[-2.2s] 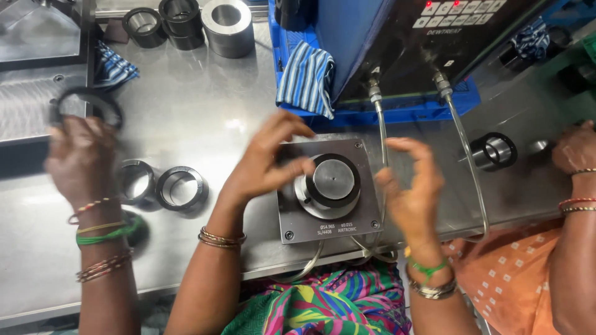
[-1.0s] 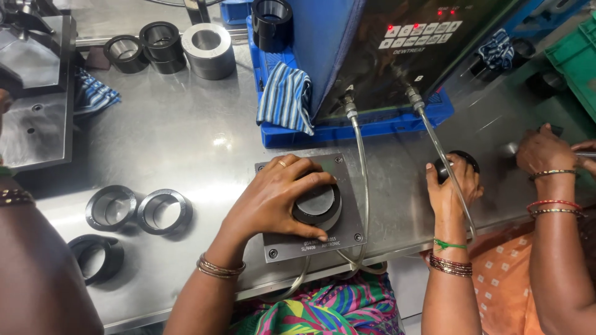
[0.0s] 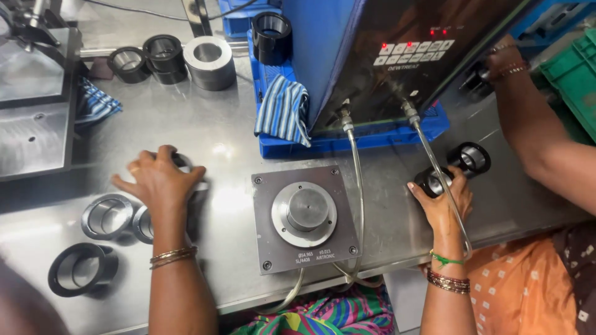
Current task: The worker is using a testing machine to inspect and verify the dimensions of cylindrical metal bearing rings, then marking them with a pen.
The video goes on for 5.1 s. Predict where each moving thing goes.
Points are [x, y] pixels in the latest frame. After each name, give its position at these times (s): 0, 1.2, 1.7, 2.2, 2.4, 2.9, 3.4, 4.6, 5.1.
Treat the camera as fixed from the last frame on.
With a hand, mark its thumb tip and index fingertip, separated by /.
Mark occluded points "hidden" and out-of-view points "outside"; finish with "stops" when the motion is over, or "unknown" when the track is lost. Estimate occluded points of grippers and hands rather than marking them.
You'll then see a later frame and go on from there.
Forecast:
black metal bearing ring: [177, 169] [136, 202] stops
black metal bearing ring: [433, 182] [315, 207] [317, 211] [314, 211] [314, 215] [306, 197] [204, 164] [95, 182] [95, 182]
black metal bearing ring: [470, 158] [470, 158] [470, 161] [409, 179] [407, 179] [407, 180] [400, 183] [309, 202] [308, 208]
left hand: [202, 172]/[173, 154] [262, 157]/[249, 142] [326, 245]/[329, 183] [317, 254]/[322, 193] [320, 266]/[332, 201] [333, 227]/[318, 176] [229, 174]/[207, 139] [217, 159]/[217, 151] [287, 199]/[280, 161]
right hand: [412, 187]/[449, 170] [372, 181]/[393, 160] [437, 176]/[469, 161] [386, 189]/[404, 184] [385, 190]/[402, 185] [386, 190]/[404, 179] [382, 190]/[409, 176] [288, 225]/[313, 184] [360, 180]/[376, 160]

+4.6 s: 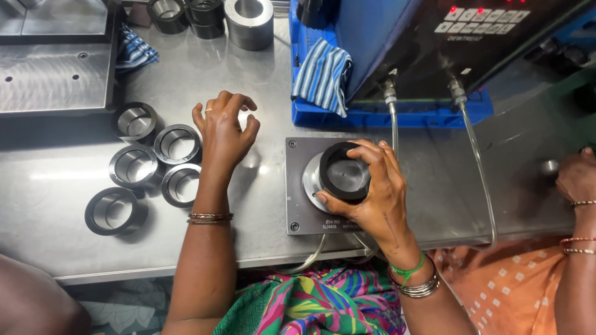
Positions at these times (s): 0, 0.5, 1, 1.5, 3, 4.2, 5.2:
black metal bearing ring: [346, 171] [343, 177] [343, 183] [345, 184] [233, 154] stops
black metal bearing ring: hidden hidden [471, 148] [471, 148] [445, 166] [339, 181] [367, 184]
left hand: [250, 120]/[251, 112] [323, 165]/[320, 126] [339, 226]/[360, 184] [344, 237]/[363, 172] [275, 114]/[260, 123] [299, 129]/[285, 125] [386, 164]/[373, 161]
right hand: [319, 192]/[352, 152] [400, 156]/[421, 137] [411, 162]/[419, 157] [429, 161]/[442, 153] [419, 172]/[464, 149] [420, 162]/[434, 149] [496, 72]/[472, 78]

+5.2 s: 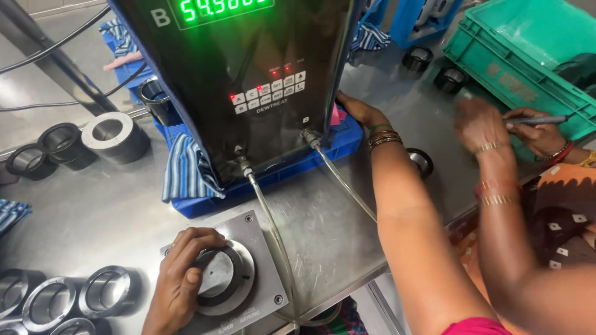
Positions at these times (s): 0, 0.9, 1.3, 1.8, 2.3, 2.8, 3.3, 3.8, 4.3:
black metal bearing ring: [218, 274] [248, 257] [244, 255] [218, 248] [194, 270] [161, 321] [161, 321] [180, 332] outside
black metal bearing ring: [419, 163] [419, 163] [419, 163] [419, 163] [419, 163] [419, 163] [419, 163] [409, 164] [380, 187]
dark marker pen: hidden hidden hidden [411, 72] [103, 231] outside hidden hidden hidden
left hand: [193, 269]/[220, 246] [219, 248]/[241, 235] [218, 245]/[237, 234] [223, 229]/[224, 218] [210, 237]/[213, 214] [81, 308]/[56, 299] outside [228, 332]/[212, 283] [237, 314]/[200, 272]
right hand: [336, 90]/[327, 99] [342, 85]/[331, 77] [336, 93]/[337, 91] [413, 71]/[416, 63] [106, 256]/[90, 234] [270, 220]/[264, 208] [327, 221]/[332, 206] [354, 204]/[369, 187] [349, 207]/[367, 191]

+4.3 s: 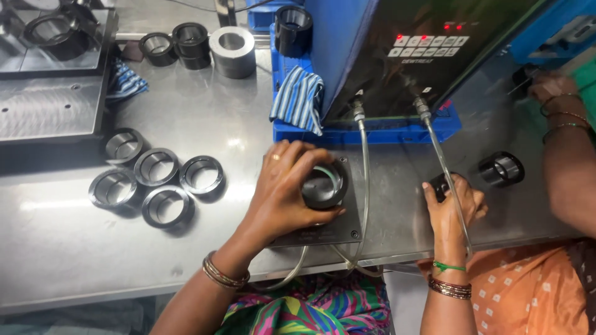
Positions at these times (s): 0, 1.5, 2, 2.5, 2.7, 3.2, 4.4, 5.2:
black metal bearing ring: [156, 167] [72, 175] [80, 175] [80, 175] [80, 175] [80, 175] hidden hidden
black metal bearing ring: [202, 176] [115, 176] hidden hidden hidden hidden hidden hidden
black metal bearing ring: [322, 184] [142, 205] [103, 201] stops
black metal bearing ring: [447, 189] [316, 178] [312, 186] [313, 182] [311, 184] [320, 181] [320, 182] [315, 188]
black metal bearing ring: [168, 207] [85, 218] hidden hidden hidden hidden [36, 228] [36, 228]
left hand: [338, 211]/[327, 161] [172, 209]/[141, 185] [293, 199]/[288, 175] [289, 167]/[298, 154] [291, 167]/[298, 156] [302, 172]/[300, 158] [301, 176]/[301, 154] [326, 193]/[305, 159]
right hand: [423, 187]/[449, 179] [289, 198]/[301, 161] [288, 201]/[298, 162] [291, 196]/[304, 160] [291, 199]/[302, 160] [292, 199]/[320, 158] [293, 198]/[320, 169] [318, 195]/[330, 160]

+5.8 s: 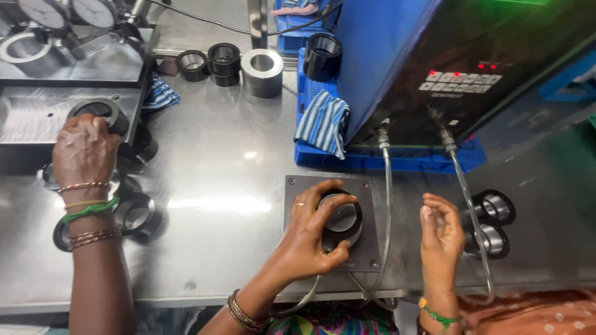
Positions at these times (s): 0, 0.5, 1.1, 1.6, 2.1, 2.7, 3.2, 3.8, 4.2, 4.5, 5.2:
black metal bearing ring: [339, 217] [348, 216] [345, 208] [210, 204] [173, 211] stops
black metal bearing ring: [486, 241] [478, 234] [435, 234] [430, 239] [355, 219] [332, 210] [333, 212] [341, 209] [340, 217] [347, 211] [273, 150]
black metal bearing ring: [494, 207] [494, 207] [494, 207] [494, 207] [494, 207] [494, 207] [490, 209] [482, 214] [477, 215] [477, 216] [470, 214]
left hand: [345, 248]/[351, 201] [357, 257]/[342, 191] [352, 239]/[346, 185] [230, 216]/[205, 188] [315, 158]/[314, 143] [317, 154]/[315, 152] [336, 257]/[356, 190] [334, 254]/[360, 198] [340, 255]/[356, 205] [350, 248]/[363, 193] [298, 164]/[270, 128]
right hand: [428, 209]/[429, 204] [442, 221]/[461, 215] [410, 240]/[428, 221] [414, 244]/[442, 228] [329, 240]/[361, 193] [314, 244]/[340, 190] [440, 213]/[472, 204] [442, 210]/[473, 203] [442, 213]/[468, 205] [439, 216]/[469, 206] [445, 212]/[494, 202]

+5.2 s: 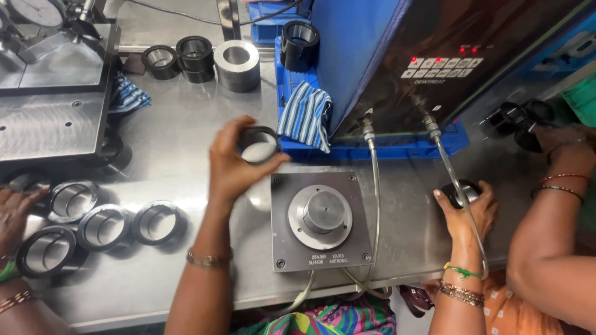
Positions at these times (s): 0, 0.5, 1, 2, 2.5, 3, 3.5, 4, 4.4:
black metal bearing ring: [259, 146] [182, 164] [171, 180] stops
black metal bearing ring: [461, 195] [434, 201] [368, 214] [331, 201] [322, 200] [316, 205] [328, 214] [332, 217] [335, 217]
left hand: [287, 157]/[255, 121] [205, 152]/[188, 152] [274, 150]/[262, 150] [272, 146]/[261, 144] [276, 149]/[265, 145] [279, 150]/[268, 147] [332, 251]/[348, 187] [324, 256]/[344, 197] [328, 264]/[347, 195]
right hand: [436, 193]/[483, 180] [411, 206]/[444, 187] [342, 233]/[369, 183] [307, 220]/[335, 200] [302, 222]/[324, 192] [306, 232]/[330, 177] [384, 185]/[387, 181] [372, 191]/[377, 185] [370, 191]/[376, 187]

